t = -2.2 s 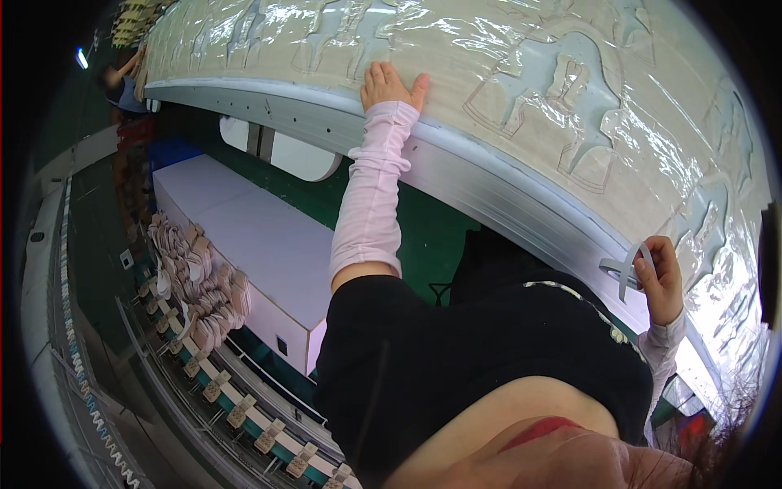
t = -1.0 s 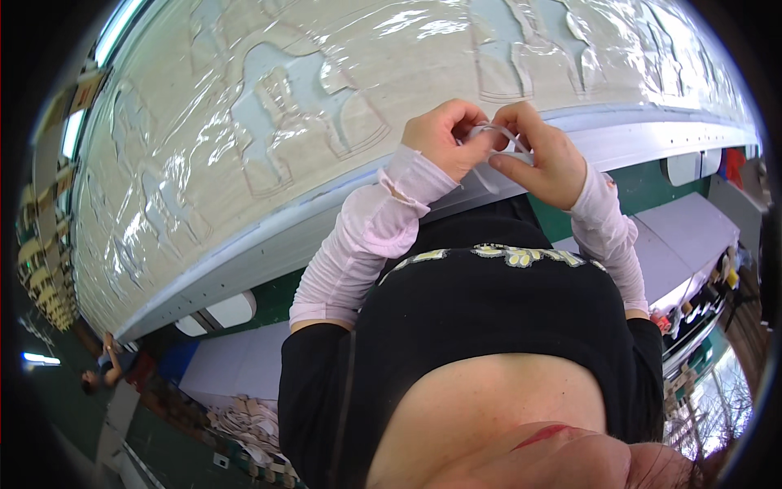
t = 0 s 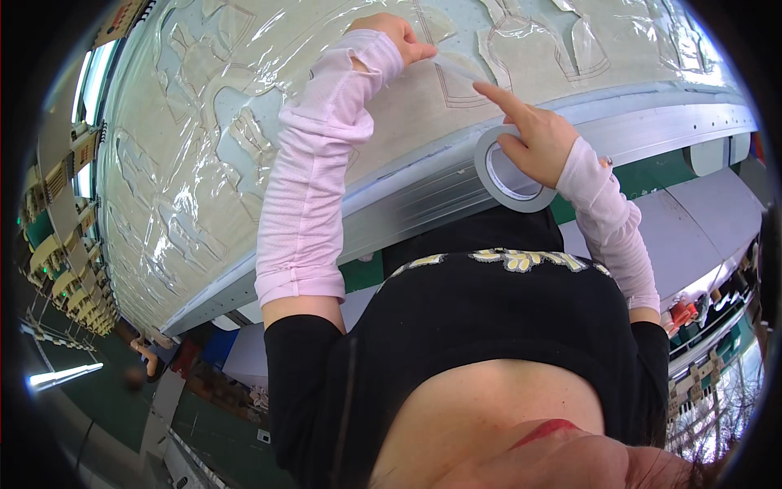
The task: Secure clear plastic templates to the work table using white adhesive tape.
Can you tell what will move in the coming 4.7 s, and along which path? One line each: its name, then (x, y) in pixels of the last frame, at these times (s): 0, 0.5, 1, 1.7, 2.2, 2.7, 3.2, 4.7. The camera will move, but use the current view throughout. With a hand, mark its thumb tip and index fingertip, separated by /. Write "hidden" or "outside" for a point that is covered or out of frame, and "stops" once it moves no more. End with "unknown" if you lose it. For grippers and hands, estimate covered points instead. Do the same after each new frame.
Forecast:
roll of white adhesive tape: (517, 169) (514, 169) (516, 168) (511, 171) (506, 173) (514, 171) (496, 181) (676, 167)
left hand: (434, 52)/(407, 52) (430, 58)/(407, 55) (424, 55)/(415, 52) (460, 117)/(459, 113) (476, 113)/(479, 91) (472, 118)/(484, 96) (468, 116)/(481, 93) (572, 97)/(573, 85)
right hand: (509, 134)/(479, 86) (508, 136)/(474, 86) (503, 133)/(474, 89) (501, 139)/(491, 97) (505, 122)/(495, 106) (511, 122)/(498, 105) (486, 141)/(492, 128) (668, 151)/(663, 137)

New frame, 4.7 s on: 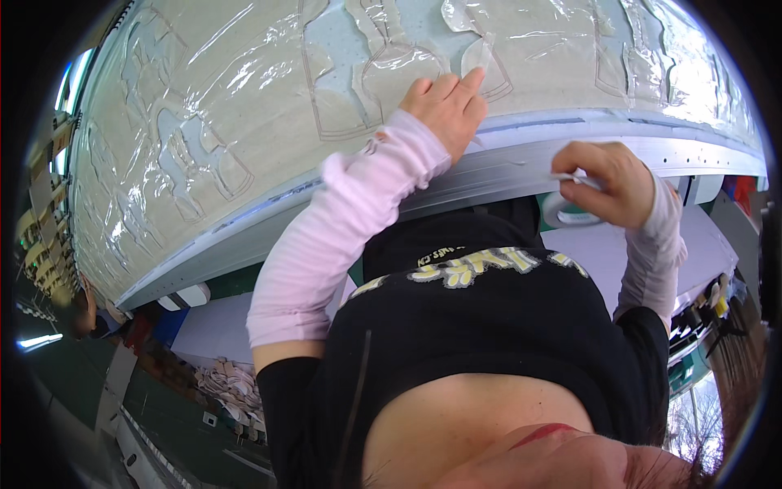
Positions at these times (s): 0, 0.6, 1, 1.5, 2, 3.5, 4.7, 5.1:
roll of white adhesive tape: (574, 208) (586, 166) (563, 171) (532, 179) (512, 140) (470, 186) stops
left hand: (467, 125)/(470, 112) (498, 163)/(495, 123) (463, 136)/(452, 103) (458, 152)/(465, 120) (346, 119)/(371, 121) (419, 46)/(412, 39) (429, 55)/(426, 44) (442, 77)/(430, 41)
right hand: (567, 189)/(564, 172) (561, 146)/(561, 133) (539, 166)/(533, 144) (526, 182)/(518, 161) (476, 109)/(470, 87) (461, 160)/(455, 107) (460, 152)/(462, 122) (468, 154)/(455, 95)

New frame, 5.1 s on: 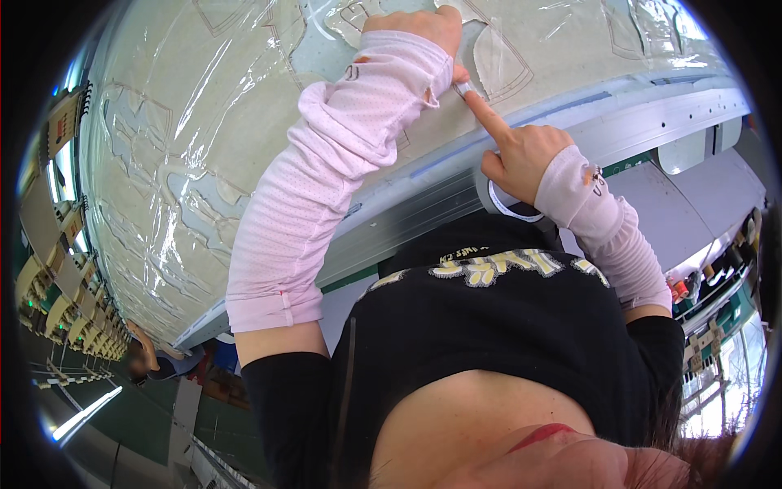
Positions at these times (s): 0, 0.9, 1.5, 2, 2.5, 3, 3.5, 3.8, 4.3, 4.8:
roll of white adhesive tape: (512, 187) (514, 190) (518, 183) (512, 182) (507, 175) (496, 192) (561, 182) (558, 166) (514, 92) (487, 8)
left hand: (453, 71)/(429, 33) (451, 94)/(448, 89) (464, 170)/(470, 159) (462, 105)/(463, 93) (452, 116)/(473, 101) (451, 118)/(470, 100) (480, 122)/(478, 110) (491, 145)/(478, 99) (412, 124)/(410, 110) (339, 42)/(329, 49)
right hand: (501, 150)/(473, 89) (491, 152)/(470, 91) (488, 141)/(485, 108) (491, 139)/(484, 115) (488, 127)/(504, 123) (474, 150)/(473, 135) (543, 139)/(546, 125) (539, 131)/(536, 114) (499, 97)/(477, 75) outside

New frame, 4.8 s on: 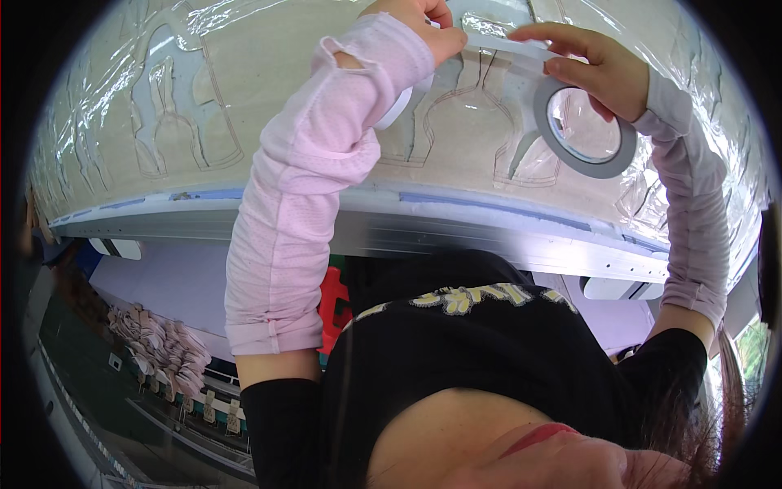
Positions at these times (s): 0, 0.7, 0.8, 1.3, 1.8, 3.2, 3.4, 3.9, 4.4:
roll of white adhesive tape: (584, 123) (566, 136) (573, 139) (573, 146) (564, 134) (556, 141) (544, 144) (526, 172) (544, 200)
left hand: (451, 34)/(431, 29) (446, 37)/(429, 32) (443, 43)/(425, 32) (482, 89)/(483, 75) (483, 101)/(479, 82) (479, 96)/(499, 76) (478, 99)/(497, 78) (475, 93)/(490, 63) outside/(486, 0)
right hand: (554, 66)/(517, 29) (537, 63)/(489, 41) (541, 65)/(492, 45) (536, 72)/(493, 47) (549, 71)/(524, 51) (538, 72)/(535, 67) (532, 78)/(536, 81) (515, 126)/(522, 129) (525, 139)/(524, 135)

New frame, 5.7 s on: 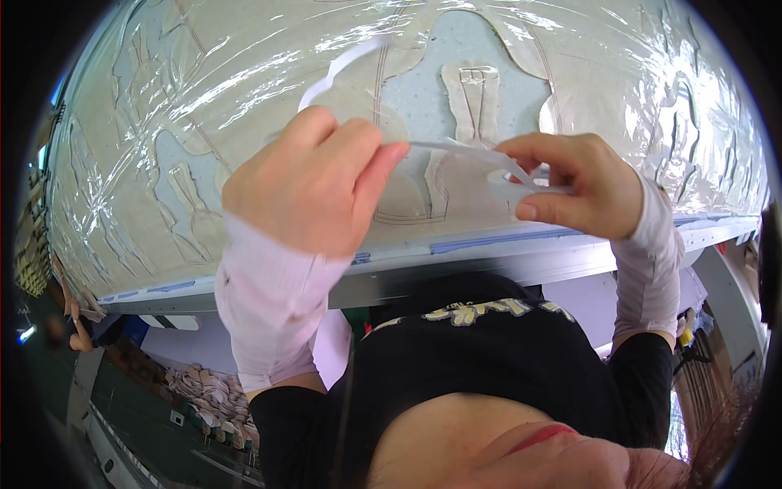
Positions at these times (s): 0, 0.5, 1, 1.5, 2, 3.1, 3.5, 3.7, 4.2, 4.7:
roll of white adhesive tape: (538, 183) (625, 169) (556, 0) outside outside (548, 12) (545, 16) (540, 21) (545, 20) (550, 30)
left hand: (380, 152)/(368, 150) (382, 144)/(372, 140) (354, 111)/(337, 133) (386, 99)/(375, 119) (383, 97)/(407, 67) (397, 92)/(418, 45) (398, 74)/(393, 26) (361, 14)/(350, 5) outside (524, 202)/(544, 168)
right hand: (523, 203)/(506, 155) (611, 170)/(601, 141) outside outside outside outside outside outside outside outside

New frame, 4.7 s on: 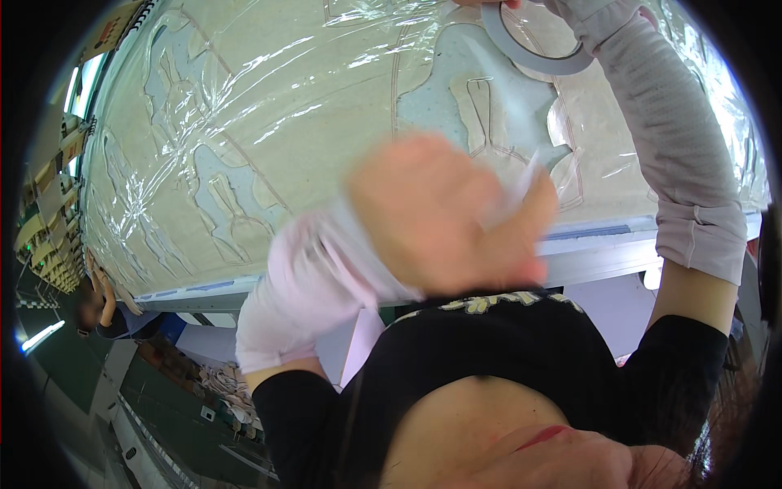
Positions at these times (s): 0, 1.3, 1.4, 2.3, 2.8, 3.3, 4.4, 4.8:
roll of white adhesive tape: (539, 28) (578, 72) (577, 74) (581, 68) (600, 90) (594, 52) (591, 60) (590, 69)
left hand: (497, 192)/(511, 160) (420, 16)/(439, 2) (417, 16)/(437, 4) (435, 21)/(447, 17) (430, 14)/(440, 14) (446, 25)/(453, 15) (440, 14)/outside (361, 333)/(361, 331)
right hand: outside (538, 30)/(503, 19) (534, 29)/(498, 19) (529, 28)/(487, 12) (557, 50)/(524, 21) (548, 11)/outside (547, 23)/(515, 11) (543, 33)/(518, 17)

